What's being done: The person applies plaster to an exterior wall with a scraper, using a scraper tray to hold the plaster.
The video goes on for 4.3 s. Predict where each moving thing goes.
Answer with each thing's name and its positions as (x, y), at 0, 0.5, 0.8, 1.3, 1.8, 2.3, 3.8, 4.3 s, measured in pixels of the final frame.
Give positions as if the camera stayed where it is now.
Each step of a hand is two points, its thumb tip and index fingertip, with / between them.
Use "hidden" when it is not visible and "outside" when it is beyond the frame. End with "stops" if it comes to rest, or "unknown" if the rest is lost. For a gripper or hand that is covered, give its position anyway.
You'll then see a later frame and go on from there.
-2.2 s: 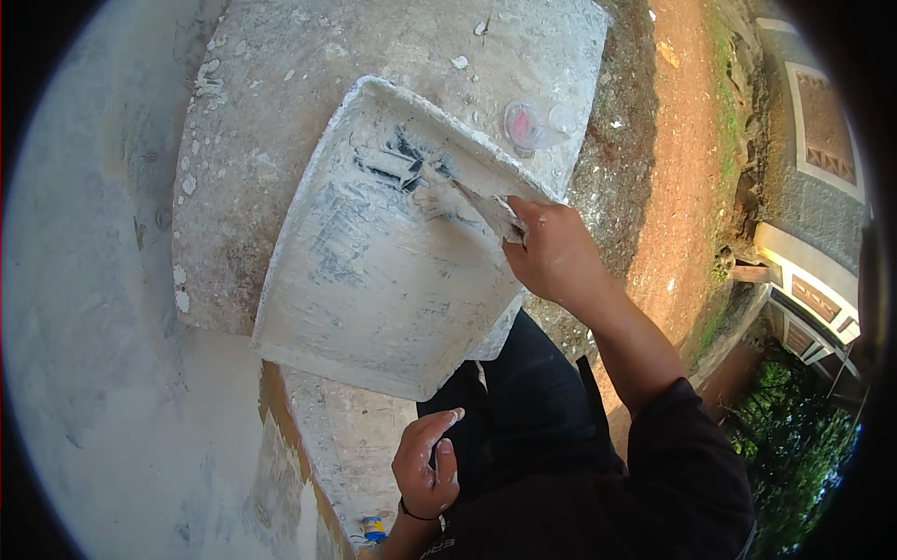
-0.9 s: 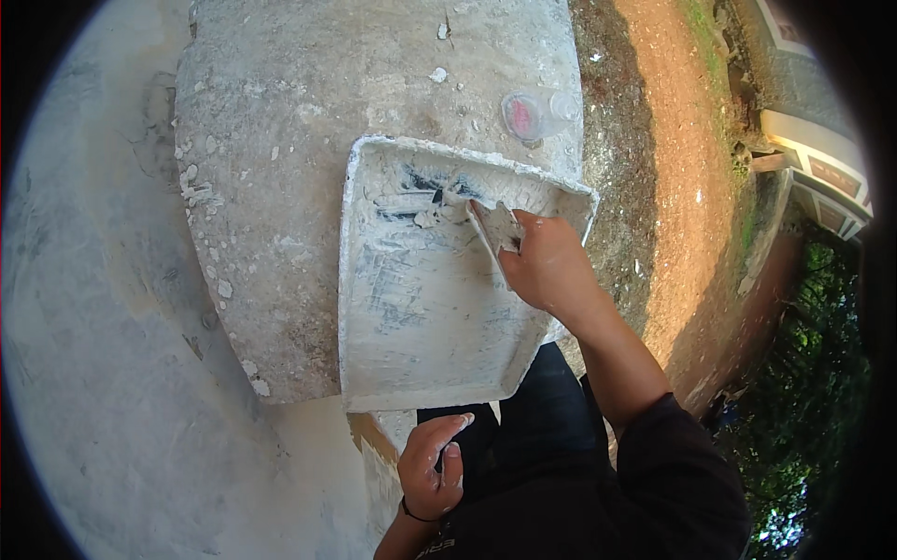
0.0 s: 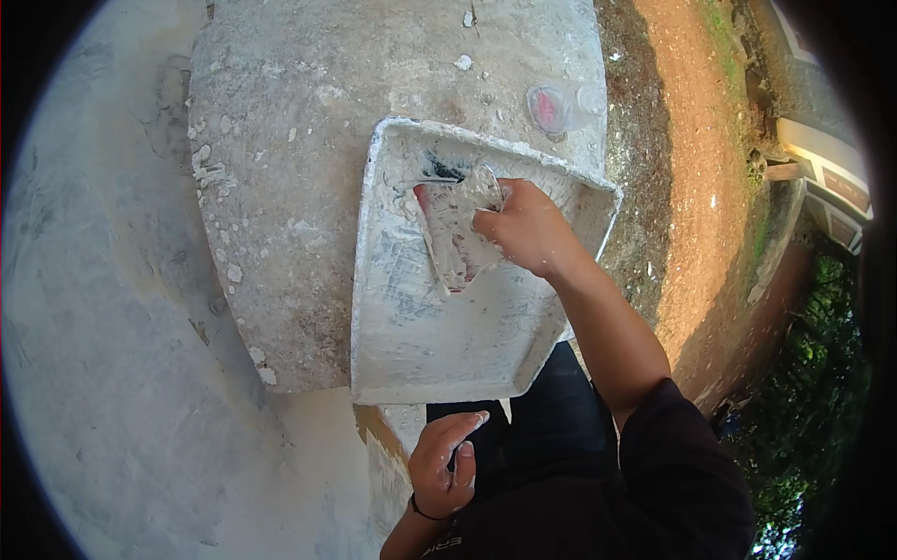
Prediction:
plaster-covered red scraper: (457, 228) (447, 231) (430, 238) (443, 251) (394, 253) (488, 245) (491, 242) (473, 251)
left hand: (462, 443)/(473, 418) (454, 444)/(464, 420) (452, 445)/(462, 420) (456, 438)/(468, 414) (470, 432)/(482, 406) (481, 422)/(492, 397) unknown
right hand: (479, 221)/(478, 211) (470, 218)/(462, 210) (453, 232)/(441, 219) (470, 248)/(456, 228) (428, 307)/(406, 245) (509, 276)/(498, 244) (507, 268)/(508, 246) (498, 248)/(491, 235)

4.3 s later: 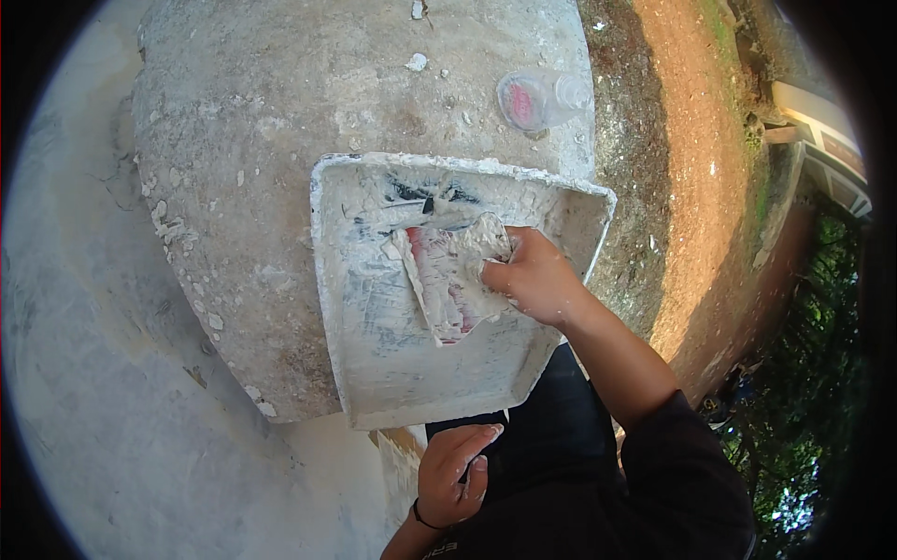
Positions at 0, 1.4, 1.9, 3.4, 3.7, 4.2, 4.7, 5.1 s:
plaster-covered red scraper: (453, 274) (355, 302) (376, 298) (474, 263) (438, 265) (425, 259) (450, 265) (467, 263)
left hand: (476, 454)/(488, 432) (464, 468)/(476, 448) (468, 469)/(480, 448) (377, 440)/(376, 409) (354, 452)/(358, 428) (371, 463)/(372, 438) (404, 452)/(408, 429) (417, 449)/(426, 417)
right hand: (479, 270)/(471, 253) (386, 327)/(373, 290) (417, 306)/(406, 281) (486, 276)/(490, 254) (451, 305)/(463, 277) (455, 311)/(454, 288) (489, 317)/(487, 297) (499, 303)/(500, 288)

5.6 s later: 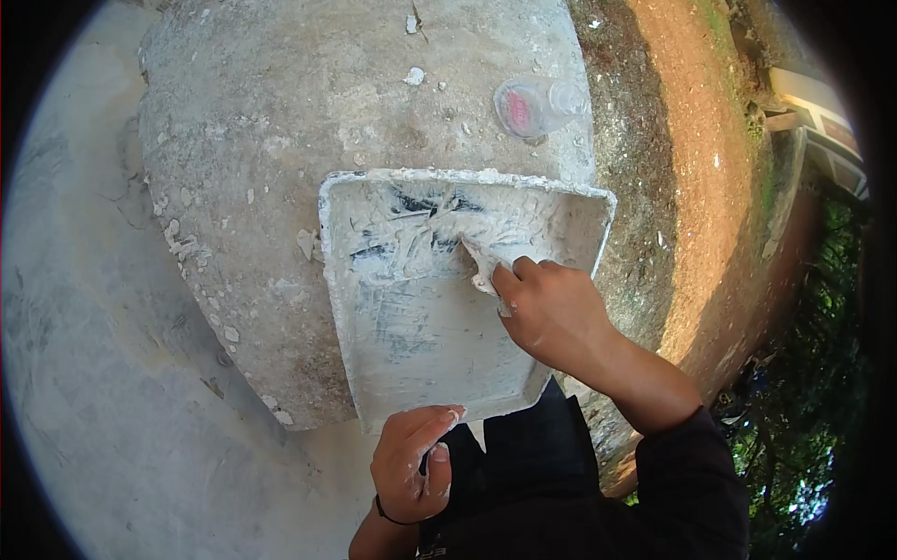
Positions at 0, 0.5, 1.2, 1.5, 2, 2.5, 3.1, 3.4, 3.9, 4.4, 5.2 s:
plaster-covered red scraper: (484, 263) (463, 268) (461, 293) (414, 294) (361, 311) (356, 331) (476, 284) (533, 271) (476, 257) (471, 268) (464, 298)
left hand: (439, 441)/(446, 416) (435, 445)/(442, 418) (390, 461)/(393, 436) (391, 461)/(396, 437) (403, 466)/(409, 443) (416, 466)/(422, 444) (432, 450)/(441, 426) unknown
right hand: (513, 304)/(515, 290) (491, 312)/(493, 287) (481, 285)/(473, 260) (437, 292)/(430, 270) (386, 373)/(368, 315) (382, 373)/(372, 316) (507, 286)/(499, 268) (543, 311)/(537, 270) (502, 295)/(483, 265) (500, 308)/(479, 280) (497, 304)/(479, 283)

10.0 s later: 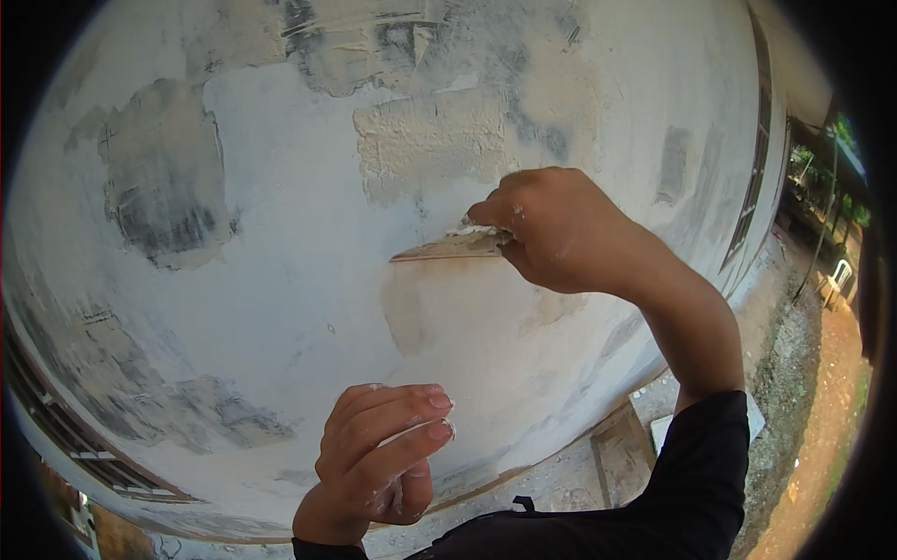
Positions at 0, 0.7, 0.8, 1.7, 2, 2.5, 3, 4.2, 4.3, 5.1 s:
plaster-covered red scraper: (455, 245) (410, 116) (432, 169) (435, 75) (460, 28) (437, 198) (455, 165) (441, 127) (443, 139) (476, 93)
left hand: (410, 439)/(442, 431) (411, 444)/(449, 433) (413, 445)/(450, 436) (402, 452)/(439, 442) (401, 455)/(437, 448) (424, 454)/(456, 444) (420, 464)/(451, 455) (427, 459)/(459, 448) (429, 457)/(460, 447) (422, 467)/(450, 457)
right hand: (508, 235)/(477, 221) (481, 136)/(472, 124) (469, 229)/(477, 228) (486, 35)/(456, 25) (540, 46)/(510, 32) (452, 255)/(449, 244) (509, 157)/(488, 142) (479, 174)/(478, 169) (471, 198)/(474, 194) (554, 79)/(536, 67)

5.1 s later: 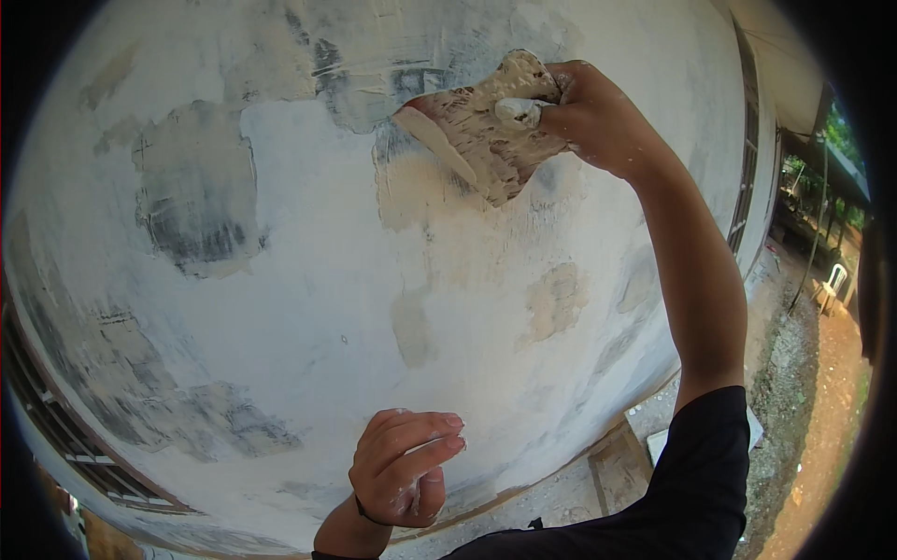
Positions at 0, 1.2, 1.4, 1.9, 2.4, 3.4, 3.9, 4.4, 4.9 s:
plaster-covered red scraper: (474, 133) (543, 115) (455, 110) (373, 105) (520, 131) (337, 99) (523, 111) (429, 29) (268, 35)
left hand: (430, 456)/(455, 443) (431, 457)/(460, 447) (395, 473)/(417, 465) (368, 480)/(382, 463) (432, 443)/(457, 431) (373, 477)/(388, 466) (430, 449)/(455, 438) (385, 468)/(406, 461) (362, 483)/(376, 465)
right hand: (539, 121)/(525, 108) (562, 149)/(565, 152) (428, 170)/(438, 169) (391, 168)/(395, 162) (560, 132)/(557, 127) (368, 124)/(378, 112) (563, 111)/(559, 109) (412, 75)/(412, 82) (285, 64)/(296, 74)

